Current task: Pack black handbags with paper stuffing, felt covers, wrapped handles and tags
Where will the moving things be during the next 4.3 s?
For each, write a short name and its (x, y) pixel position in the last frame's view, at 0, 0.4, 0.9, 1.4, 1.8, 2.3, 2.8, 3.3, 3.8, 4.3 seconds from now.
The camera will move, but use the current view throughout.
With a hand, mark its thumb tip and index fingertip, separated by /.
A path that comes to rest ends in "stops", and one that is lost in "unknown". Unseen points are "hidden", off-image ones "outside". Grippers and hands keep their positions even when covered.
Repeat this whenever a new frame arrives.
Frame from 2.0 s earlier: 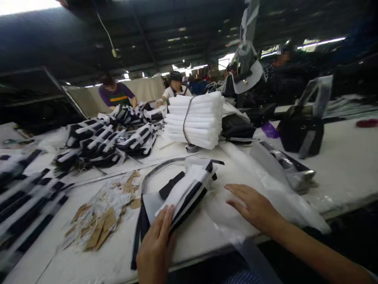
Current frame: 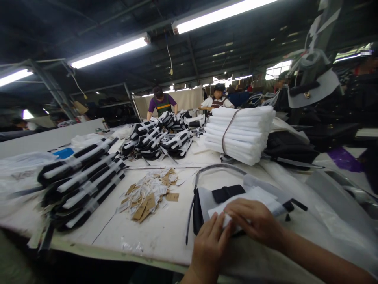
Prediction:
black handbag with white wrapping: (239, 205) (235, 212) (232, 211) (234, 209) (237, 209) (238, 209) (231, 212) (224, 213) (226, 212) (235, 213)
left hand: (227, 234)/(234, 223) (231, 237)/(237, 227) (230, 235)/(237, 226) (230, 236)/(236, 224) (227, 241)/(229, 228) (226, 243)/(229, 227) (224, 240)/(229, 229) (219, 240)/(225, 236) (213, 240)/(224, 234) (215, 241)/(224, 232)
right hand: (230, 214)/(224, 216) (198, 181)/(200, 179) (196, 179)/(197, 178) (216, 209)/(212, 211) (237, 229)/(226, 230) (246, 255)/(237, 250) (211, 201)/(209, 198) (205, 199)/(208, 207) (204, 196)/(196, 189) outside/(241, 274)

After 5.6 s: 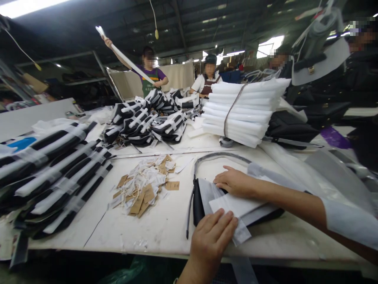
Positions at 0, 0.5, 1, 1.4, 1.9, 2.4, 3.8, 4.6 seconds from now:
black handbag with white wrapping: (236, 201) (238, 203) (238, 202) (242, 199) (247, 199) (247, 201) (243, 203) (242, 200)
translucent white wrapping strip: (243, 268) (243, 268) (243, 268) outside outside (268, 276) (227, 204) (226, 208)
left hand: (229, 232)/(238, 221) (230, 234)/(239, 223) (229, 230)/(237, 220) (228, 231)/(236, 219) (226, 230)/(236, 219) (227, 232)/(237, 220) (218, 227)/(228, 214) (219, 225)/(232, 216)
right hand: (217, 185)/(216, 191) (209, 185)/(205, 187) (215, 183)/(202, 178) (262, 275)/(243, 271) outside/(247, 282) (266, 265)/(246, 257) (220, 189)/(218, 184) (377, 176)/outside

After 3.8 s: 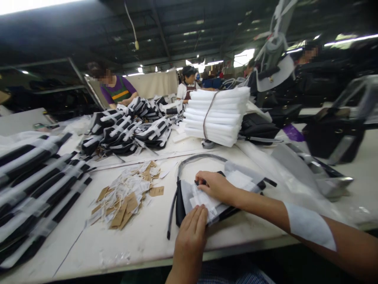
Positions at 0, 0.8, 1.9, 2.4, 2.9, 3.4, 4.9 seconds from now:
black handbag with white wrapping: (217, 197) (217, 194) (215, 196) (212, 194) (212, 200) (209, 197) (209, 198)
translucent white wrapping strip: (204, 201) (203, 204) (203, 204) (200, 203) (196, 203) (197, 207) (199, 206)
right hand: (199, 188)/(196, 183) (313, 161)/(316, 166) (363, 199)/(358, 199) (308, 211)/(296, 207) (203, 202)/(205, 201) (201, 200)/(200, 199) (198, 206)/(182, 180)

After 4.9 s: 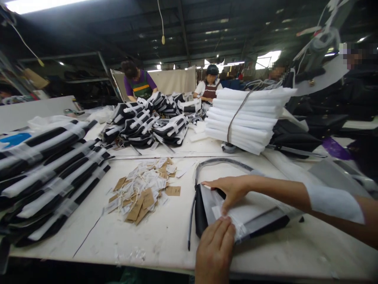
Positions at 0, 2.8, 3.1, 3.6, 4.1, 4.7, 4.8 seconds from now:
black handbag with white wrapping: (241, 211) (260, 212) (276, 239) outside outside outside (284, 273)
coiled wrapped strap: (229, 148) hidden (299, 165) (211, 162) (212, 151) (209, 157) (204, 156)
translucent white wrapping strip: (229, 219) (244, 233) (260, 268) outside outside outside outside
left hand: (230, 238)/(235, 227) (199, 184)/(195, 174) (197, 163)/(206, 162) (280, 166)/(244, 164) (293, 175)/(242, 160) (280, 167)/(260, 170) (245, 161)/(246, 162)
right hand: (225, 218)/(203, 183) (255, 162)/(253, 163) (347, 189)/(319, 174) (265, 208)/(238, 188) (280, 179)/(241, 171) (272, 180)/(256, 179) (265, 182)/(256, 178)

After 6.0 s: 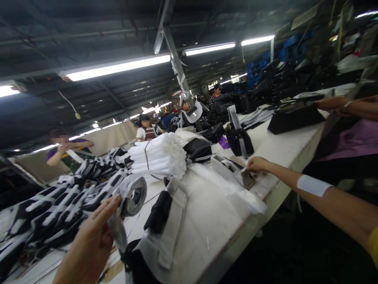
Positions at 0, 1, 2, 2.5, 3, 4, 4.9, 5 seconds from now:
black handbag with white wrapping: (161, 230) (159, 218) (145, 253) (143, 256) (143, 261) (143, 266) (158, 256) (159, 260)
coiled wrapped strap: (133, 196) (134, 195) (139, 196) (135, 197) (139, 199) (142, 201) (152, 206) (153, 208)
brown and white paper strip: hidden (236, 148) (141, 201) (139, 196) (140, 199) (139, 200) (144, 206) (145, 207)
left hand: (122, 200)/(121, 194) (128, 198)/(122, 196) (130, 196)/(135, 197) (129, 199)/(134, 197) (138, 199)/(142, 191) (142, 205)/(140, 197) (141, 216)/(144, 204) (138, 225)/(144, 199)
right hand: (244, 165)/(246, 165) (244, 154)/(243, 153) (140, 201)/(142, 204) (134, 190)/(136, 200) (139, 194)/(137, 197) (145, 207)/(140, 203) (141, 207)/(144, 203) (138, 210)/(140, 202)

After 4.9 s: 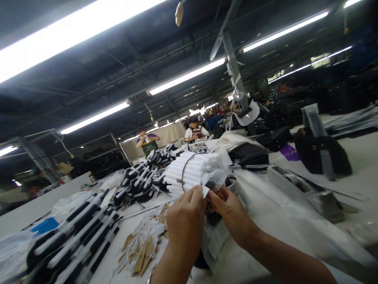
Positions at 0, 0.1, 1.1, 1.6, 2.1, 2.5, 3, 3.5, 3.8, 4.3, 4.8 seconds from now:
black handbag with white wrapping: (217, 230) (217, 235) (214, 227) (214, 216) (214, 216) (214, 216) (208, 226) stops
coiled wrapped strap: (213, 193) (212, 195) (204, 191) (196, 196) (195, 196) (195, 197) (199, 198) (196, 201) (197, 200) (197, 200) (195, 197)
left hand: (204, 197)/(207, 190) (201, 203)/(205, 186) (204, 195)/(200, 188) (202, 194)/(195, 188) unknown
right hand: (206, 190)/(205, 190) (204, 191)/(202, 188) (206, 195)/(208, 196) (310, 179)/(315, 184) (322, 177)/(320, 182) (337, 213)/(340, 217) (215, 205)/(215, 212) (202, 198)/(209, 208) (205, 197)/(214, 213) (219, 199)/(225, 180) (209, 201)/(207, 191)

